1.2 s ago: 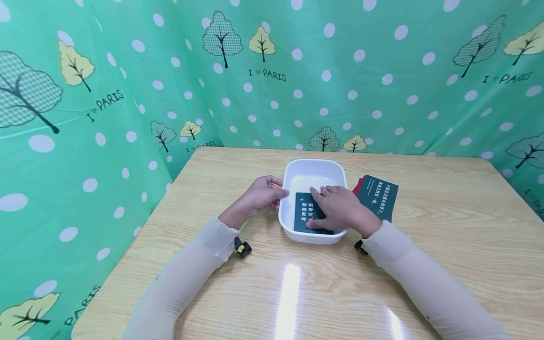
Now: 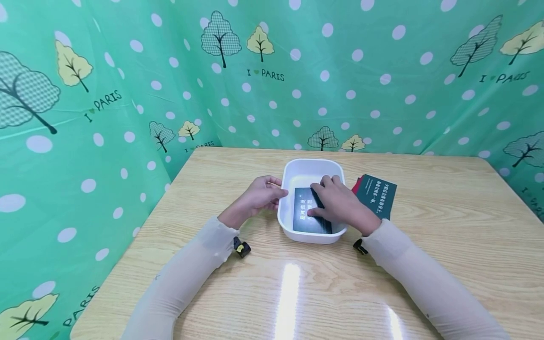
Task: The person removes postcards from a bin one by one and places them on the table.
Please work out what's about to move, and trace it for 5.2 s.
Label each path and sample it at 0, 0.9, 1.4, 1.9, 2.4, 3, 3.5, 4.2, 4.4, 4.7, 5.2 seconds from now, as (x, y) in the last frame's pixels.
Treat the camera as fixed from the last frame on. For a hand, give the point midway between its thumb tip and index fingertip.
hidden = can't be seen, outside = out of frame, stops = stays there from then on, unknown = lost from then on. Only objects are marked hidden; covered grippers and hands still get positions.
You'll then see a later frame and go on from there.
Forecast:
dark green postcard with two lines of white text: (311, 211) (311, 206) (313, 199) (334, 172) (363, 157) (377, 165) (374, 186) (372, 191) (371, 194) stops
right hand: (307, 201) (309, 183) (319, 168) (353, 142) (387, 130) (404, 140) (393, 162) (377, 178) (376, 180) (374, 183) (371, 174)

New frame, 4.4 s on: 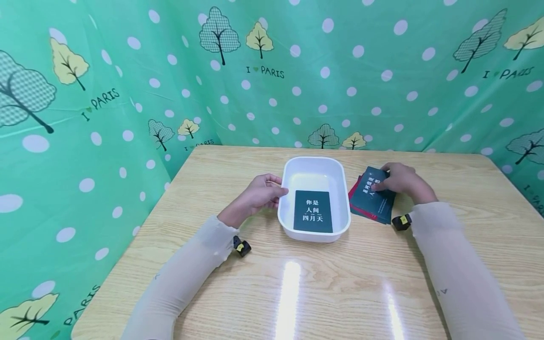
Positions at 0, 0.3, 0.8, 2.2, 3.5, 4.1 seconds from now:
right hand: (377, 178) (375, 181) (372, 172) (310, 191) (308, 205) (308, 203)

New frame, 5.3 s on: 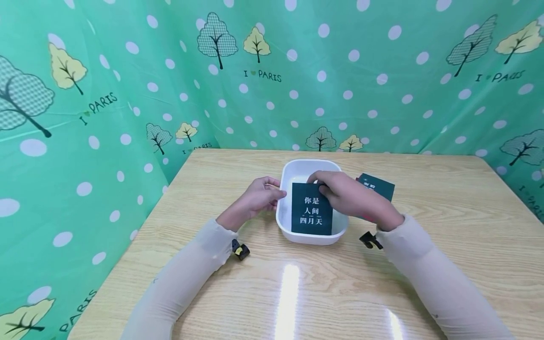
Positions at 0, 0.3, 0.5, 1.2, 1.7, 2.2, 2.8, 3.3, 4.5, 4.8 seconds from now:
dark green postcard with three lines of large white text: (312, 209) (312, 204) (316, 190) (360, 159) (385, 159) (378, 177) (371, 194) stops
right hand: (312, 187) (316, 179) (325, 166) (382, 130) (411, 134) (396, 153) (375, 171) (373, 180) (365, 169) (356, 167)

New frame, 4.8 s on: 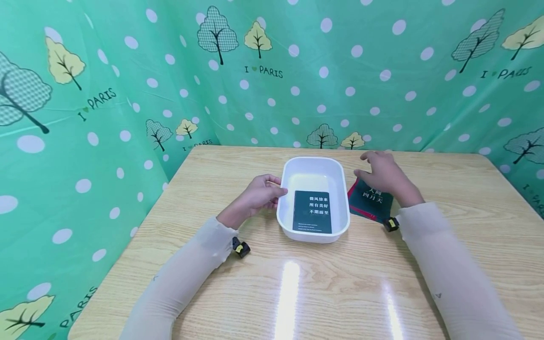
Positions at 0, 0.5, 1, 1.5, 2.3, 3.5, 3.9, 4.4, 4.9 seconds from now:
dark green postcard with three lines of small white text: (312, 212) (312, 212) (312, 212) (312, 212) (311, 212) (312, 207) (311, 206) (313, 205) (321, 187)
right hand: (358, 165) (339, 165) (319, 175) (310, 188) (307, 207) (307, 198) (308, 186) (311, 181) (327, 159)

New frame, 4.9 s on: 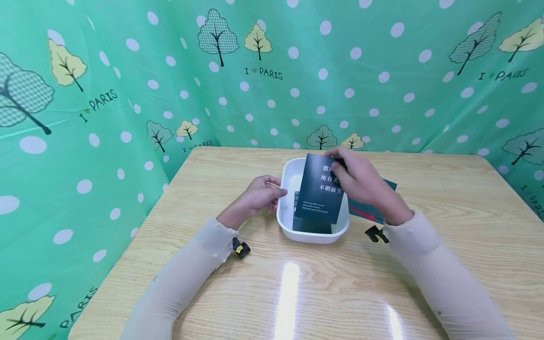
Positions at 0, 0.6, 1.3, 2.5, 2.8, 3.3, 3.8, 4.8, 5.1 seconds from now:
dark green postcard with three lines of small white text: (320, 188) (348, 165) (370, 165) (371, 193) (371, 196) (370, 197) (375, 194) stops
right hand: (326, 160) (365, 135) (394, 137) (381, 170) (375, 178) (374, 181) (374, 171) (325, 171) (313, 181)

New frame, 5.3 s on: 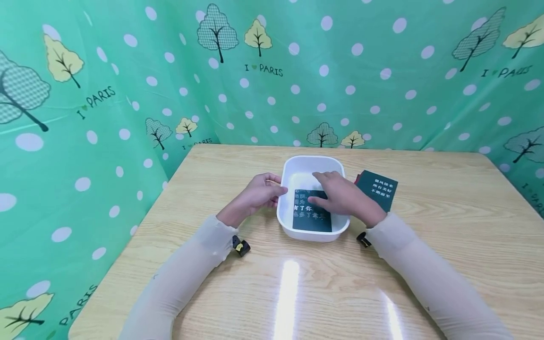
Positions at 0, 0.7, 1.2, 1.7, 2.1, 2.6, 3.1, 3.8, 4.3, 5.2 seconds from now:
dark green postcard with gray and white text: (312, 211) (312, 210) (312, 211) (312, 210) (312, 208) (311, 204) (313, 202) (319, 179) (345, 157) (377, 160)
right hand: (308, 187) (308, 202) (307, 204) (307, 202) (307, 200) (308, 194) (310, 179) (332, 151) (366, 129) (403, 134)

